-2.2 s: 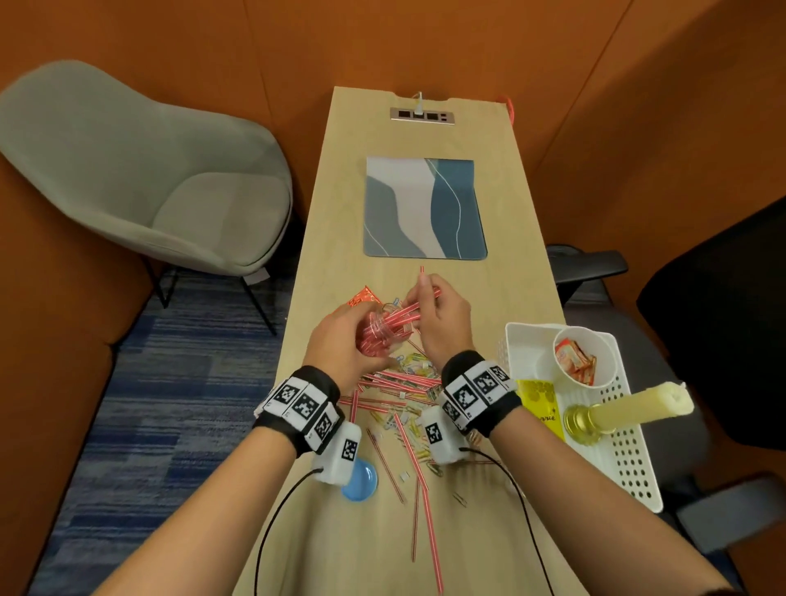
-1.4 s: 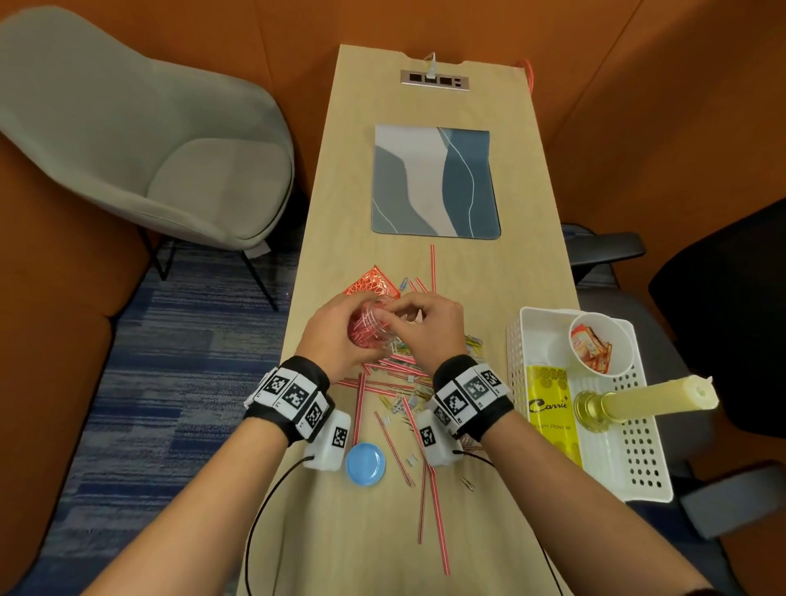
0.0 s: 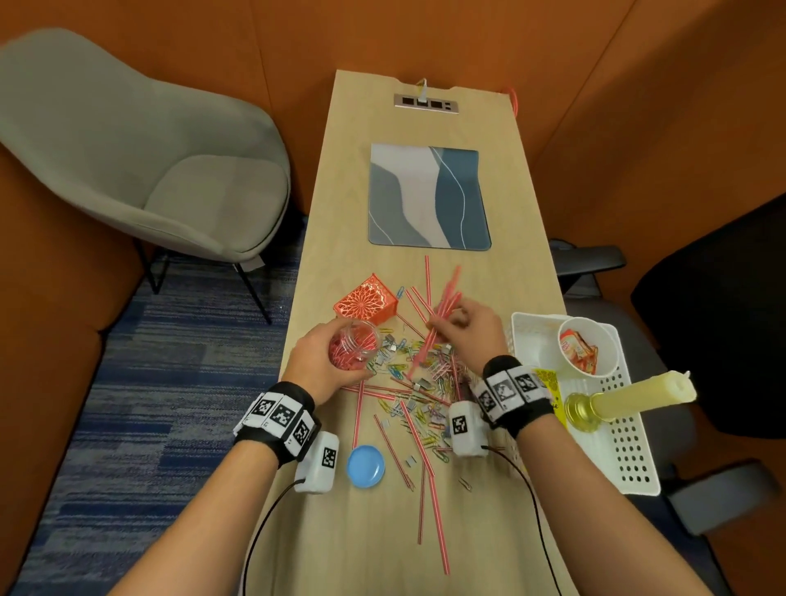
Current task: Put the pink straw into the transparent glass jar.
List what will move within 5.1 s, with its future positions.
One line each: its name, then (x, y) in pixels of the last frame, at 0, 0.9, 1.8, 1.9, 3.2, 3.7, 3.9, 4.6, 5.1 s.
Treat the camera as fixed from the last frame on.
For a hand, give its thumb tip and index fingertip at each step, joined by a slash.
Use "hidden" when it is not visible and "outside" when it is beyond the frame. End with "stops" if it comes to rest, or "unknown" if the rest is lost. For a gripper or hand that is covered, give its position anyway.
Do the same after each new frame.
transparent glass jar: (351, 348) (360, 363) (286, 343) (285, 344) (299, 340) (309, 328) (347, 335) (414, 357) (426, 363)
bunch of pink straws: (438, 318) (366, 359) hidden hidden hidden hidden hidden hidden hidden
bunch of pink straws: (378, 393) (378, 393) (378, 393) (378, 393) (339, 379) (408, 302) (463, 265) (431, 341) (426, 352)
left hand: (373, 377)/(357, 324) (390, 397)/(375, 336) (316, 360)/(289, 320) (315, 361)/(288, 323) (328, 359)/(303, 319) (340, 352)/(316, 308) (373, 366)/(354, 313) (438, 398)/(421, 328) (452, 401)/(433, 336)
right hand: (433, 318)/(436, 312) (381, 344)/(369, 345) (351, 376)/(347, 356) (351, 373)/(345, 366) (366, 366)/(364, 369) (418, 323)/(416, 324) (460, 271)/(452, 269) (447, 347)/(451, 342) (459, 349)/(459, 344)

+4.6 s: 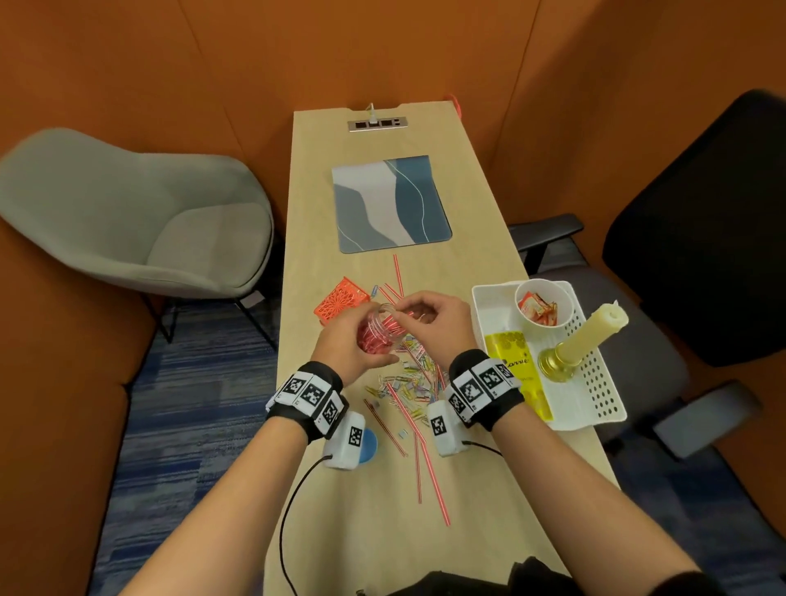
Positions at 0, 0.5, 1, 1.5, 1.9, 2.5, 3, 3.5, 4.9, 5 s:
transparent glass jar: (377, 333) (389, 338) (342, 357) (261, 373) (216, 390) (236, 370) (255, 373) (275, 400) (318, 413) (315, 415)
pink straw: (310, 394) (310, 394) (297, 400) (287, 404) (281, 407) (302, 407) (356, 375) (377, 401) (402, 479) (400, 480)
pink straw: (384, 428) (384, 428) (384, 428) (384, 428) (384, 428) (384, 428) (384, 428) (384, 428) (410, 482) (407, 478)
pink straw: (418, 469) (418, 469) (418, 469) (418, 469) (418, 469) (418, 469) (418, 469) (418, 469) (417, 488) (417, 477)
pink straw: (437, 484) (437, 484) (437, 484) (437, 484) (437, 484) (437, 484) (437, 484) (437, 484) (418, 478) (418, 473)
left hand: (402, 363)/(381, 309) (415, 364)/(393, 314) (368, 380)/(341, 337) (295, 382)/(261, 354) (250, 390)/(215, 374) (266, 375)/(236, 355) (287, 381)/(253, 355) (309, 407)/(271, 377) (350, 427)/(317, 389) (347, 428)/(315, 391)
right hand: (395, 315)/(398, 311) (406, 315)/(406, 311) (399, 409)/(410, 405) (390, 367)/(392, 367) (304, 398)/(288, 389) (326, 398)/(322, 396) (366, 372)/(377, 383) (381, 428)/(395, 415) (425, 452)/(425, 452) (426, 454)/(425, 452)

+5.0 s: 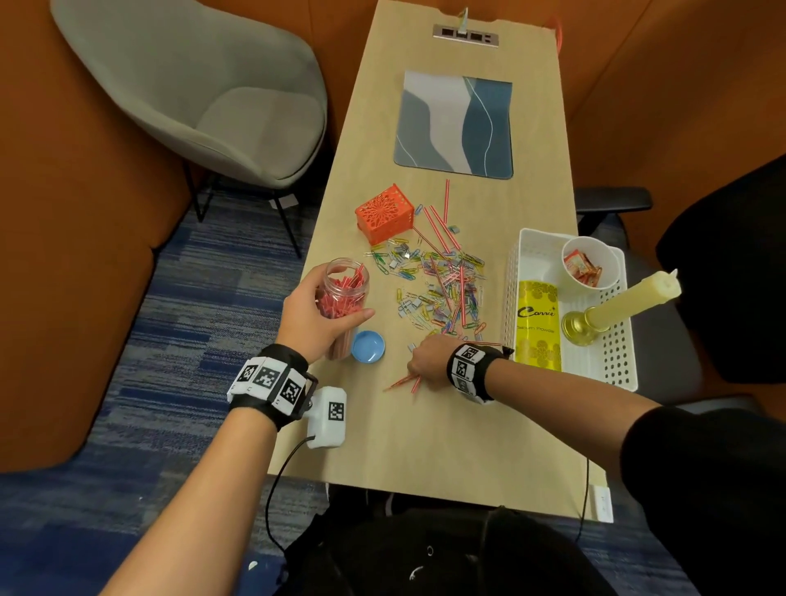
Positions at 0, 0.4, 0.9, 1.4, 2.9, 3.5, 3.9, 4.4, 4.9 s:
transparent glass jar: (343, 292) (339, 264) (433, 285) (439, 278) (419, 239) (412, 235) (417, 242) (430, 253) (425, 234)
pink straw: (400, 383) (453, 284) (513, 223) (476, 264) hidden hidden hidden hidden hidden
pink straw: (408, 382) (453, 284) (519, 222) (483, 262) hidden hidden hidden hidden hidden
pink straw: (415, 387) (452, 284) (510, 224) (472, 265) hidden hidden hidden hidden hidden
pink straw: (416, 385) (452, 284) (520, 188) (480, 260) hidden hidden hidden hidden hidden
bunch of pink straws: (463, 295) (463, 295) (463, 295) (463, 295) (463, 295) (458, 285) (467, 288) (499, 184) (454, 215)
left hand: (370, 313)/(348, 272) (369, 284)/(343, 241) (458, 320)/(439, 264) (462, 311)/(450, 260) (436, 264)/(420, 222) (429, 256)/(414, 217) (432, 265)/(416, 222) (443, 282)/(436, 237) (442, 263)/(431, 215)
right hand: (430, 369)/(429, 368) (455, 296)/(452, 306) (506, 207)/(500, 200) (481, 225)/(473, 254) (458, 274)/(472, 285) (452, 302)/(462, 303) (455, 297)/(460, 305) (489, 189)/(493, 185) (449, 211)/(454, 205)

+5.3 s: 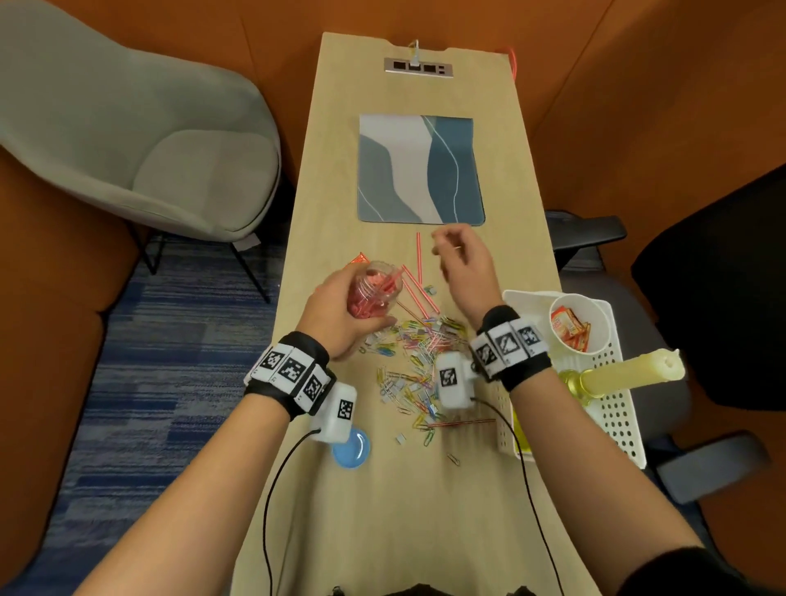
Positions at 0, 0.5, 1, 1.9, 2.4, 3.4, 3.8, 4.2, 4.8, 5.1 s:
transparent glass jar: (373, 292) (324, 262) (336, 268) (342, 281) (347, 283) (385, 329) (384, 369) (379, 397) (382, 410) (388, 417)
bunch of pink straws: (381, 286) (335, 245) (347, 251) hidden hidden hidden hidden hidden hidden hidden
bunch of pink straws: (418, 292) (405, 275) (400, 255) (422, 303) (397, 277) (432, 408) (426, 415) (425, 414) (446, 429) (504, 364)
pink straw: (464, 423) (464, 423) (464, 423) (464, 423) (464, 423) (464, 423) (471, 422) (472, 418) (472, 410) (544, 351)
left hand: (402, 324)/(377, 271) (353, 281)/(327, 246) (361, 288)/(337, 252) (369, 304)/(344, 261) (373, 305)/(350, 263) (413, 362)/(391, 303) (414, 406)/(389, 341) (409, 434)/(386, 370) (409, 448)/(390, 387) (412, 457)/(396, 393)
right hand: (436, 240)/(433, 238) (391, 295)/(416, 267) (403, 285)/(411, 278) (419, 282)/(428, 287) (400, 293)/(400, 288) (456, 418)/(450, 412) (453, 419)/(445, 411) (447, 415)/(444, 411) (450, 400)/(450, 415) (487, 329)/(475, 316)

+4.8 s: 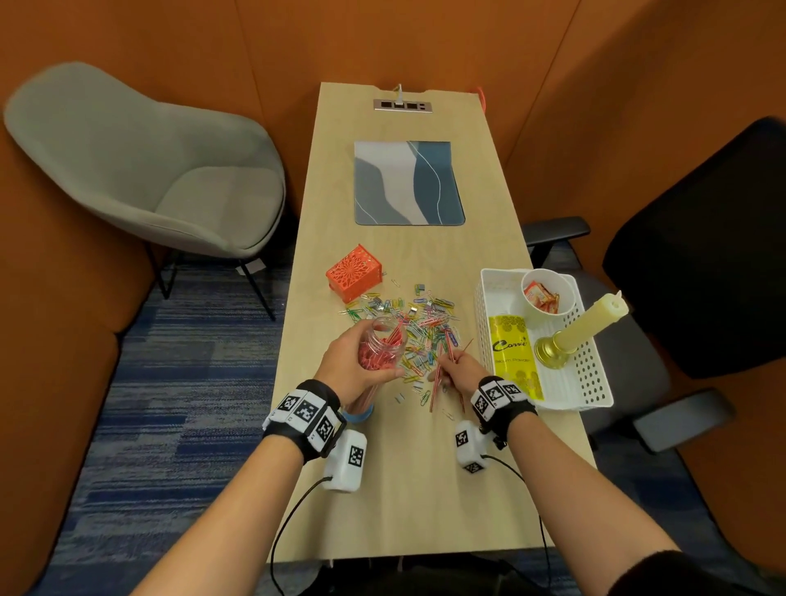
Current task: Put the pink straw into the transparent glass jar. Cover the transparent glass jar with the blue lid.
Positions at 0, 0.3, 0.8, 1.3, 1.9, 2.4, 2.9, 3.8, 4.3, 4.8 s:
transparent glass jar: (381, 347) (385, 355) (402, 334) (412, 324) (404, 313) (401, 314) (391, 315) (312, 350) (359, 344) (380, 339)
round blue lid: (357, 412) (357, 412) (357, 412) hidden hidden hidden hidden (369, 397) (378, 287) (411, 313)
bunch of pink straws: (437, 377) (472, 289) (474, 272) (466, 278) (433, 282) (418, 298) hidden hidden hidden hidden
pink straw: (458, 356) (501, 275) (482, 260) (475, 268) (435, 279) (420, 295) hidden hidden hidden hidden
left hand: (405, 374)/(387, 330) (407, 385)/(392, 338) (424, 366)/(410, 318) (437, 355)/(422, 303) (427, 341)/(410, 291) (425, 338)/(411, 291) (420, 338)/(406, 286) (335, 348)/(312, 317) (367, 371)/(356, 329) (390, 369)/(388, 329)
right hand: (440, 357)/(441, 368) (460, 271)/(450, 262) (478, 229)/(458, 270) (464, 244)/(443, 287) (418, 272)/(430, 282) (420, 293)/(415, 289) (406, 299)/(399, 294) (367, 410)/(355, 384) (368, 299)/(393, 285) (404, 335)/(401, 302)

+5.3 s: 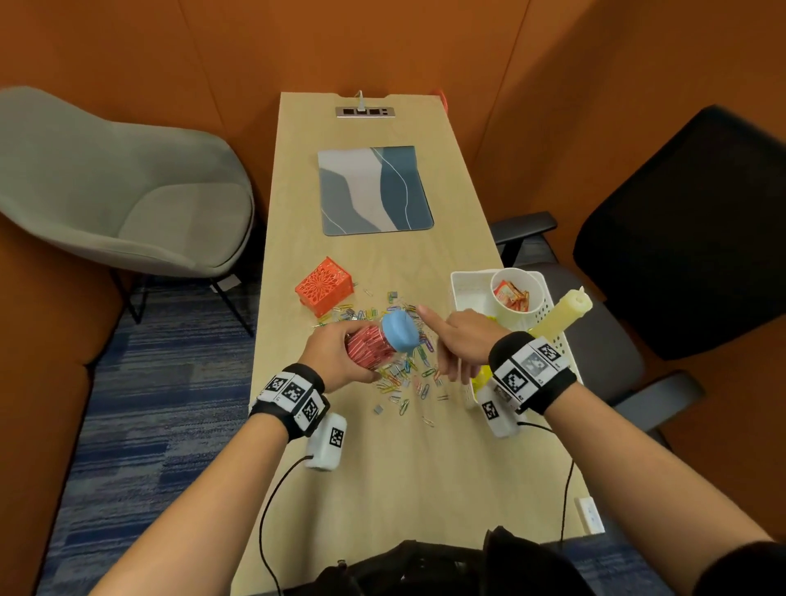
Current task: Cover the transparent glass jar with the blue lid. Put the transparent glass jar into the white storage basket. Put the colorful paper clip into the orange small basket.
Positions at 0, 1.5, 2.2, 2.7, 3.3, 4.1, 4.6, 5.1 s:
transparent glass jar: (372, 343) (537, 345) (538, 370) stops
round blue lid: (399, 329) (564, 303) (567, 334) (569, 353) stops
small orange basket: (324, 286) (324, 286) (324, 286) (336, 282) (328, 288) (333, 324) (306, 316) (318, 309)
colorful paper clips: (403, 332) (403, 332) (403, 332) (403, 332) (386, 333) (378, 293) (375, 326) (350, 280)
left hand: (380, 380)/(377, 333) (402, 377)/(373, 342) (371, 350)/(346, 348) (343, 249)/(295, 275) (332, 266)/(303, 275) (325, 312)/(312, 307) (298, 305)/(286, 304) (309, 299)/(297, 295)
right hand: (417, 306)/(434, 359) (540, 303)/(577, 300) (547, 328)/(575, 330) (411, 319)/(417, 303) (398, 322)/(391, 321) (376, 292)/(372, 287) (375, 320)/(371, 321) (348, 282)/(345, 276)

